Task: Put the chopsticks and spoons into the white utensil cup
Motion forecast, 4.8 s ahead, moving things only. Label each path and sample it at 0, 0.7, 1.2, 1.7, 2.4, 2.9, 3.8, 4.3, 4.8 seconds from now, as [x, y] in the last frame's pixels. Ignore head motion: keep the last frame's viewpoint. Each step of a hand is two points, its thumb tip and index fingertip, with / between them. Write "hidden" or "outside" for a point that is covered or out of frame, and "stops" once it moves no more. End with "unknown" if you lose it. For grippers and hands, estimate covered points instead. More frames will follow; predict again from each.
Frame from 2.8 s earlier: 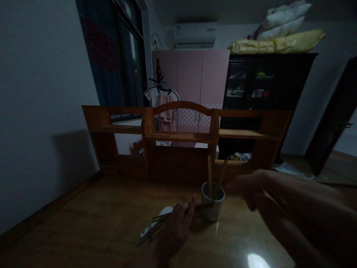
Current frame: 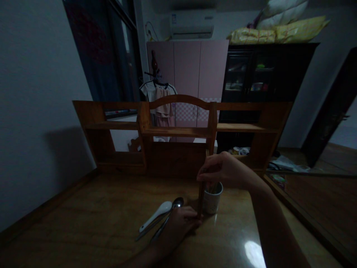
pair of dark brown chopsticks: [201, 197] [202, 199] [203, 198] [203, 197] [204, 197] [204, 197] [227, 172] [221, 178] hidden
left hand: [201, 222]/[202, 227] [200, 225]/[203, 226] [201, 225]/[202, 230] [203, 226]/[205, 225] [202, 226]/[204, 224] [202, 226]/[205, 225] [197, 211]/[201, 210] [197, 213]/[203, 218] [197, 214]/[202, 220]
right hand: [199, 180]/[200, 179] [202, 179]/[203, 179] [201, 175]/[204, 177] [201, 172]/[204, 175] [204, 172]/[205, 175] [204, 173]/[206, 177] [245, 150]/[243, 152] [231, 161]/[233, 166] unknown

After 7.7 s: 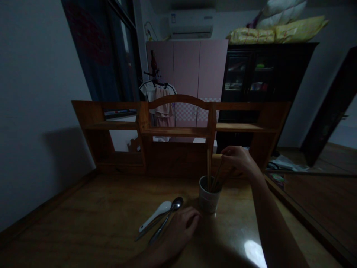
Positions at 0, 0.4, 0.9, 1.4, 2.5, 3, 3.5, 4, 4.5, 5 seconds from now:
left hand: [198, 216]/[202, 221] [198, 217]/[203, 221] [197, 217]/[203, 222] [198, 216]/[203, 222] [198, 218]/[201, 226] [198, 218]/[202, 224] [198, 218]/[203, 224] [198, 219]/[204, 224] [199, 218]/[204, 223] [192, 211]/[198, 211]
right hand: [224, 157]/[222, 155] [223, 157]/[221, 153] [232, 150]/[231, 150] [233, 156]/[240, 166] [218, 154]/[224, 163] [225, 154]/[226, 149] [232, 156]/[243, 168] [234, 162]/[237, 168] [234, 163]/[237, 165] [229, 153]/[236, 160]

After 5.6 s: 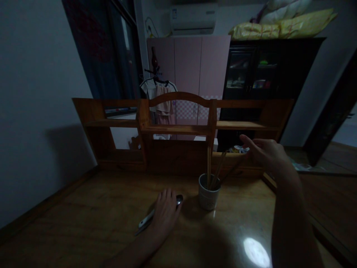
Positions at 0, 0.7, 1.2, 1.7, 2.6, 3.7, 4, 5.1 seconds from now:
large metal spoon: [178, 201] [186, 199] [185, 206] [184, 191] [213, 162] [201, 176] stops
left hand: [179, 201]/[175, 196] [189, 204]/[186, 194] [191, 213]/[188, 198] [185, 201]/[180, 183] [186, 201]/[183, 183] [185, 204]/[183, 184] [185, 204]/[183, 185] [175, 207]/[183, 202]
right hand: [241, 138]/[246, 151] [237, 135]/[242, 150] [193, 207]/[191, 194] [192, 179]/[188, 179] [221, 144]/[219, 142] [201, 165]/[198, 167] [198, 166]/[197, 165] [213, 149]/[215, 154]

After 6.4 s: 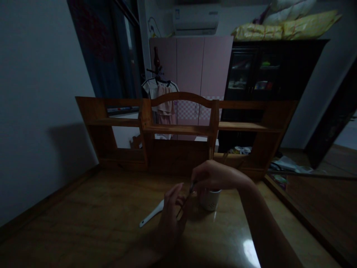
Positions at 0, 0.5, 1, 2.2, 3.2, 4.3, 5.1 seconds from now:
slim metal spoon: [187, 198] [238, 170] [222, 180] [220, 188] stops
white ceramic spoon: [155, 212] [155, 212] [155, 212] [155, 212] [155, 212] hidden [179, 201]
left hand: [186, 202]/[181, 186] [191, 205]/[187, 184] [189, 201]/[186, 185] [188, 202]/[187, 186] [169, 205]/[181, 190] [178, 204]/[179, 210] unknown
right hand: [194, 190]/[194, 188] [261, 172]/[258, 167] [226, 176]/[228, 176] [223, 187]/[230, 191] [228, 154]/[231, 160] [228, 154]/[231, 161] [187, 200]/[183, 203]

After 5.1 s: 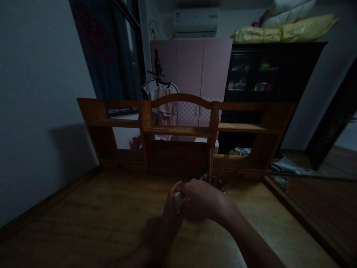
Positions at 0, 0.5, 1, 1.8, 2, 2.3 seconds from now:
white ceramic spoon: [178, 201] [180, 200] [187, 188] [210, 178] [207, 181] [206, 183]
right hand: [186, 201]/[183, 203] [185, 199]/[181, 197] [192, 185]/[197, 188] [210, 170]/[216, 178] [206, 175]/[214, 182] [206, 178]/[213, 185]

